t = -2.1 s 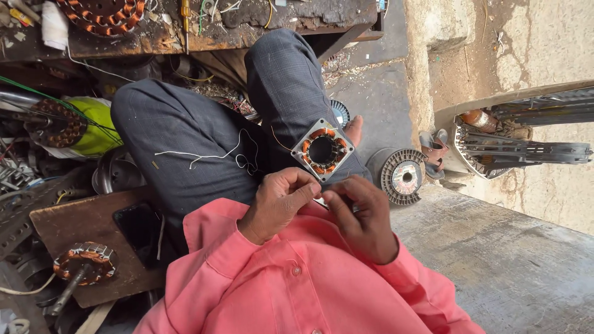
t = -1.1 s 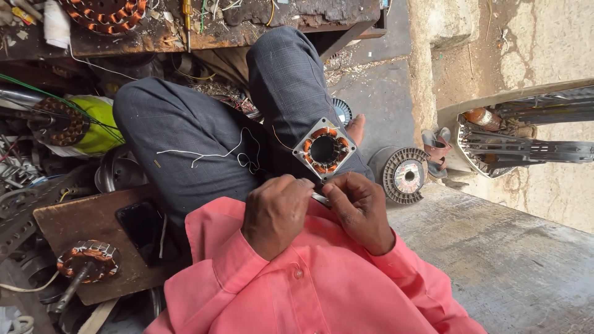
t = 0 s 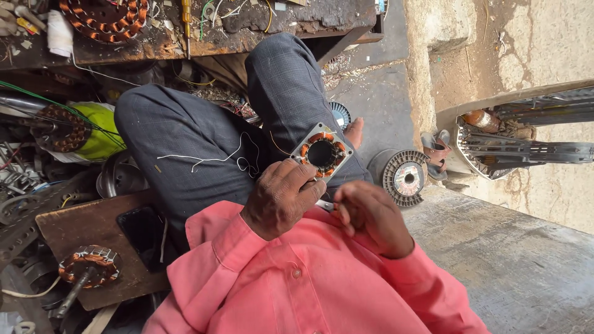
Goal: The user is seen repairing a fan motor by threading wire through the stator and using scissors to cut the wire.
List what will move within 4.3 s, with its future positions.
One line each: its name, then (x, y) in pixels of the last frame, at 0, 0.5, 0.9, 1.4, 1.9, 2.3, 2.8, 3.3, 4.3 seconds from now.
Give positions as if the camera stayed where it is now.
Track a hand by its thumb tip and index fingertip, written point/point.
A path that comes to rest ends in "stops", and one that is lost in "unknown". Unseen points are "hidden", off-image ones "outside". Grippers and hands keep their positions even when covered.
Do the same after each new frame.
square metal stator with copper coils: (322, 153) (321, 152) (338, 144) (366, 123) (362, 128) (360, 131) (347, 131) (342, 136) (334, 150)
round copper-wound stator with shaft: (89, 266) (89, 266) (89, 266) (89, 266) (96, 257) (69, 285) (152, 315) (109, 307) (83, 245)
left hand: (317, 193)/(322, 183) (322, 209)/(319, 208) (281, 222)/(278, 216) (241, 231)/(234, 221) (127, 260)/(72, 256) (105, 305)/(84, 238) (163, 311)/(167, 204) outside/(109, 230) (97, 245)/(69, 251)
right hand: (347, 189)/(338, 201) (343, 172)/(345, 163) (382, 153)/(381, 135) (366, 117)/(365, 123) (366, 126)/(364, 98) (381, 113)/(387, 87) (378, 138)/(370, 117) (361, 150)/(363, 122) (333, 188)/(347, 128)

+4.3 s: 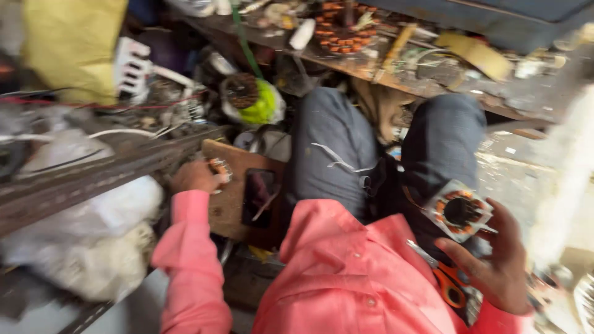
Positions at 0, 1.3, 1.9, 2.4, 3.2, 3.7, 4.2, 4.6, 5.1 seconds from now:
square metal stator with copper coils: (459, 212) (444, 209) (445, 209) (443, 207) (448, 207) stops
left hand: (221, 178)/(203, 171) (445, 247)/(445, 218) (438, 230)/(442, 221) (440, 228)/(442, 219) (448, 232)/(453, 228) (438, 220)/(447, 208) (410, 213)/(408, 205) (386, 181)/(383, 178) (439, 183)/(436, 183)
right hand: (440, 243)/(484, 199) (467, 231)/(492, 206) (461, 233)/(469, 215) (450, 234)/(465, 218) (442, 256)/(441, 249) (462, 267)/(454, 259) (465, 247)/(465, 238) (485, 253)/(486, 244) (478, 252)/(479, 243)

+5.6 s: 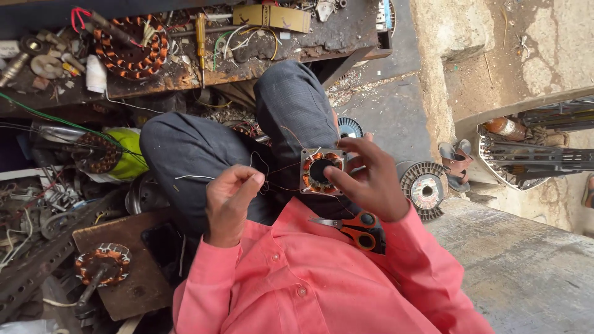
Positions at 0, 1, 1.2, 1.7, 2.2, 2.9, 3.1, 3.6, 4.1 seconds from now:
left hand: (261, 177)/(261, 180) (319, 218)/(308, 199) (322, 201)/(316, 192) (325, 198)/(318, 191) (328, 190)/(322, 181) (326, 195)/(318, 189) (334, 200)/(329, 177) stops
right hand: (335, 171)/(342, 142) (321, 161)/(301, 142) (322, 164)/(310, 132) (348, 200)/(350, 165) (344, 196)/(346, 179) (345, 195)/(348, 177) (346, 193)/(348, 177) (352, 195)/(356, 173) (362, 180)/(364, 174)

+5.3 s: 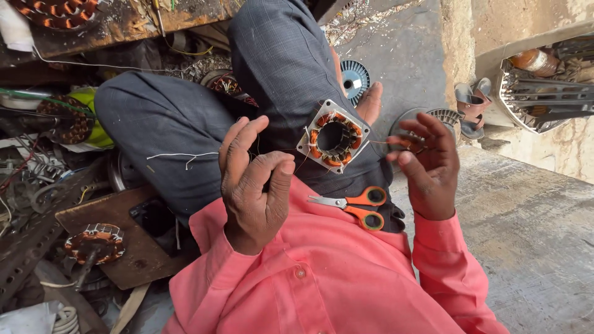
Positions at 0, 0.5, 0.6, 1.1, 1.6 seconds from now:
left hand: (292, 161)/(286, 153) (289, 147)/(284, 141) (288, 140)/(281, 136) (335, 179)/(318, 172) (361, 220)/(333, 211)
right hand: (404, 155)/(425, 116) (370, 181)/(380, 170) (335, 179)/(340, 169) (333, 187)/(334, 180) (321, 190)/(325, 166)

